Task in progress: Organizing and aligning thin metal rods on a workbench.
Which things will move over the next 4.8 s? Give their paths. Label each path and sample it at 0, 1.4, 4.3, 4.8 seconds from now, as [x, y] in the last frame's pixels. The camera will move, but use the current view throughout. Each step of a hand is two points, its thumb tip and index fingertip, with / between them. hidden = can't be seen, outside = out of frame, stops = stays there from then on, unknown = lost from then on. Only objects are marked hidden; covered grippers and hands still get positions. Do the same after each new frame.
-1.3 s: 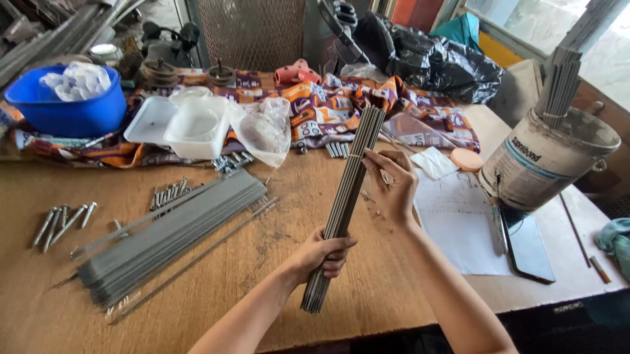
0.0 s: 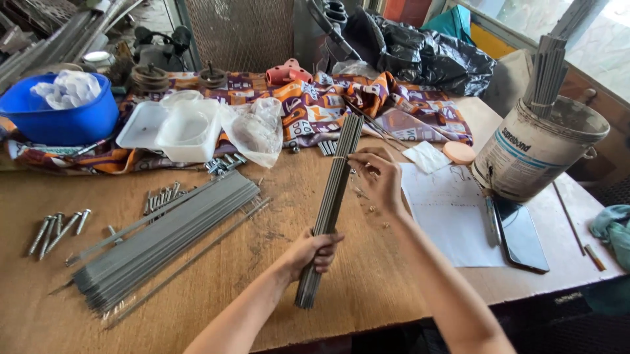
tied bundle of gray rods: [330, 210] [342, 221] [598, 74] hidden
left hand: [342, 241]/[327, 245] [356, 248]/[347, 257] [356, 248]/[352, 238] [357, 244]/[354, 231]
right hand: [350, 161]/[350, 156] [394, 156]/[396, 136] [586, 72]/[603, 73] unknown

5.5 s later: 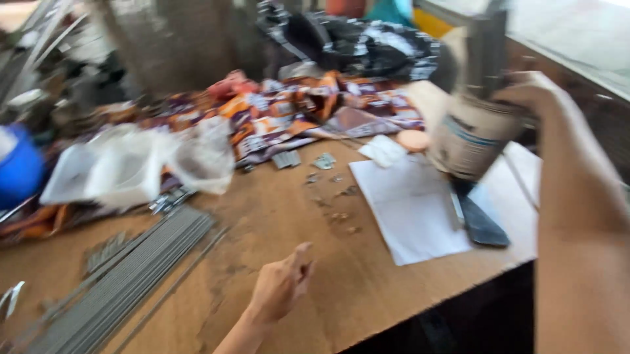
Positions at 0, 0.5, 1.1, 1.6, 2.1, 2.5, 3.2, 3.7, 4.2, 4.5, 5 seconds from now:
thin gray metal rod: hidden hidden [172, 293] [157, 315] [250, 264] [275, 259] [291, 252] [285, 261] [285, 267] [297, 265] [301, 270]
thin gray metal rod: hidden hidden hidden hidden hidden hidden hidden hidden [118, 276] [177, 210] [263, 262]
left hand: [313, 266]/[310, 246] [274, 242]/[267, 225] [185, 287]/[179, 287] [177, 290]/[175, 283] [255, 241]/[254, 243] [257, 252]/[257, 242] [178, 269]/[177, 259] [157, 274]/[159, 267] [153, 260]/[154, 251] [179, 216]/[180, 206] [255, 237]/[251, 228]
right hand: [492, 98]/[492, 85] [430, 56]/[437, 40] [280, 231]/[280, 222] [268, 250]/[266, 242] [261, 244]/[248, 247] [277, 226]/[272, 229] [280, 229]/[275, 225] [277, 234]/[273, 232] [278, 238]/[278, 231] [286, 243]/[286, 225] [293, 246]/[288, 230]

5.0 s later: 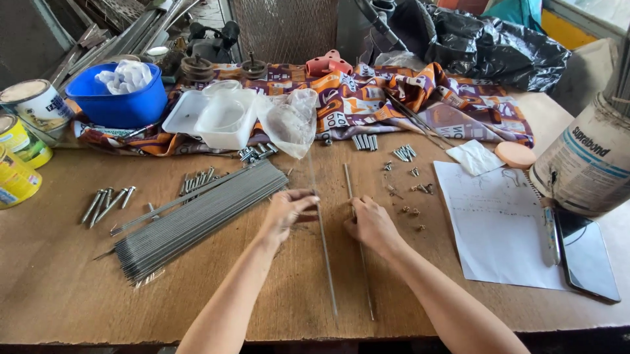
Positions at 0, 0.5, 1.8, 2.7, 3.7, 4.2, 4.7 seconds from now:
thin gray metal rod: [322, 226] [332, 236] [362, 237] stops
thin gray metal rod: hidden hidden hidden [279, 175] [332, 218] [341, 228] [348, 232]
left hand: [319, 202]/[317, 194] [327, 208]/[320, 198] [247, 203]/[251, 204] [289, 174]/[293, 170] [284, 171]/[282, 166] [228, 190]/[213, 184] [217, 213]/[217, 210]
right hand: [352, 223]/[350, 207] [331, 227]/[331, 227] [354, 218]/[359, 215] [338, 212]/[336, 208] [329, 220]/[337, 227] [340, 242]/[352, 249] [347, 226]/[347, 223]

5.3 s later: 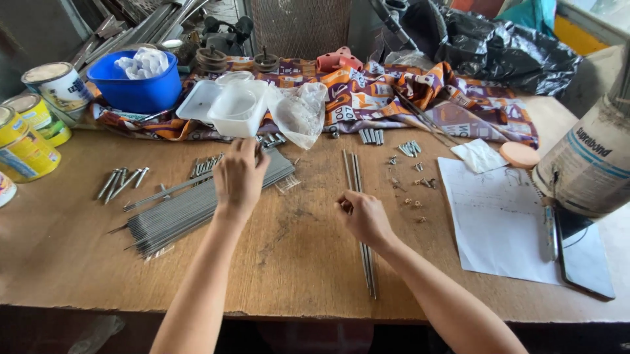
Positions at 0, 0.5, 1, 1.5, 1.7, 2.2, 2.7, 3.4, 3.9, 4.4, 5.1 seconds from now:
thin gray metal rod: [241, 157] [331, 217] [346, 217] [348, 221] [352, 223] hidden hidden hidden hidden hidden hidden
thin gray metal rod: hidden hidden hidden hidden hidden hidden [231, 194] [319, 220] [335, 213] [352, 220] hidden
left hand: [260, 151]/[257, 151] [329, 191]/[324, 187] [254, 194]/[224, 164] [257, 186]/[216, 167] [255, 186]/[229, 167] [249, 196]/[245, 189] [245, 186]/[248, 180] [321, 179]/[315, 168] [316, 184]/[309, 169] [269, 179]/[261, 168] [264, 186]/[259, 176]
right hand: [338, 207]/[337, 206] [329, 206]/[331, 221] [341, 214]/[354, 223] [343, 216]/[357, 226] [348, 217]/[360, 227] [351, 217]/[356, 215] [351, 216]/[354, 213] [327, 219]/[332, 228] [330, 217]/[343, 223] [345, 211]/[354, 217] [345, 213]/[346, 203]

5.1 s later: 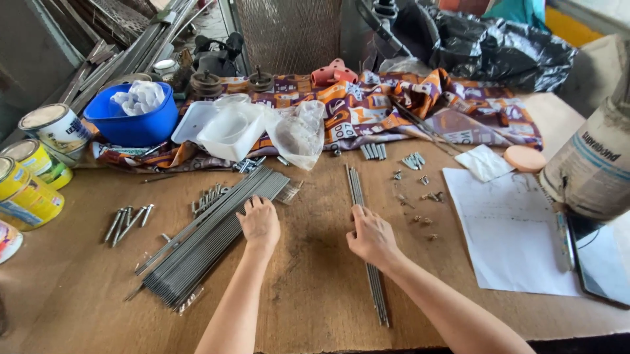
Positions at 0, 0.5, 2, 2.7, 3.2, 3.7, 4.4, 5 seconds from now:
thin gray metal rod: hidden hidden [241, 204] [321, 232] [349, 242] [363, 248] hidden hidden
thin gray metal rod: hidden hidden hidden hidden hidden hidden [239, 225] [312, 229]
left hand: [269, 212]/[263, 201] [268, 214]/[265, 205] [265, 192]/[260, 180] [328, 210]/[323, 200] [300, 204]/[297, 194] [263, 210]/[252, 199] [260, 210]/[263, 205] [339, 223]/[341, 218]
right hand: [353, 234]/[353, 224] [361, 237]/[358, 230] [349, 242]/[345, 232] [326, 232]/[324, 232] [343, 244]/[354, 245] [356, 235]/[364, 243] [356, 237]/[363, 242] [326, 245]/[321, 237]

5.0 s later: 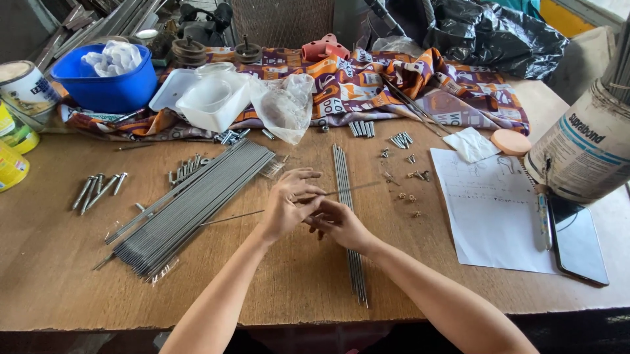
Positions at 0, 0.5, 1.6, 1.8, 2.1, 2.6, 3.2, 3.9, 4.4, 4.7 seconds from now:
thin gray metal rod: [293, 203] [346, 185] [344, 226] hidden hidden hidden hidden hidden hidden hidden
thin gray metal rod: hidden hidden hidden hidden hidden [217, 199] [256, 206] [352, 177] [344, 207] [347, 223]
left hand: [322, 198]/[324, 192] [299, 183]/[298, 178] [244, 185]/[240, 182] [243, 182]/[240, 180] [245, 185]/[242, 182] [239, 192]/[240, 189] [301, 186]/[309, 165] [323, 211]/[318, 211] [304, 198]/[304, 199] [251, 181]/[238, 169]
right hand: [307, 220]/[303, 212] [342, 179]/[339, 195] [334, 200]/[339, 196] [339, 205]/[337, 197] [338, 206]/[338, 199] [338, 206]/[338, 199] [321, 197]/[314, 200] [365, 170]/[360, 177] [343, 189]/[348, 199] [346, 193]/[352, 204]

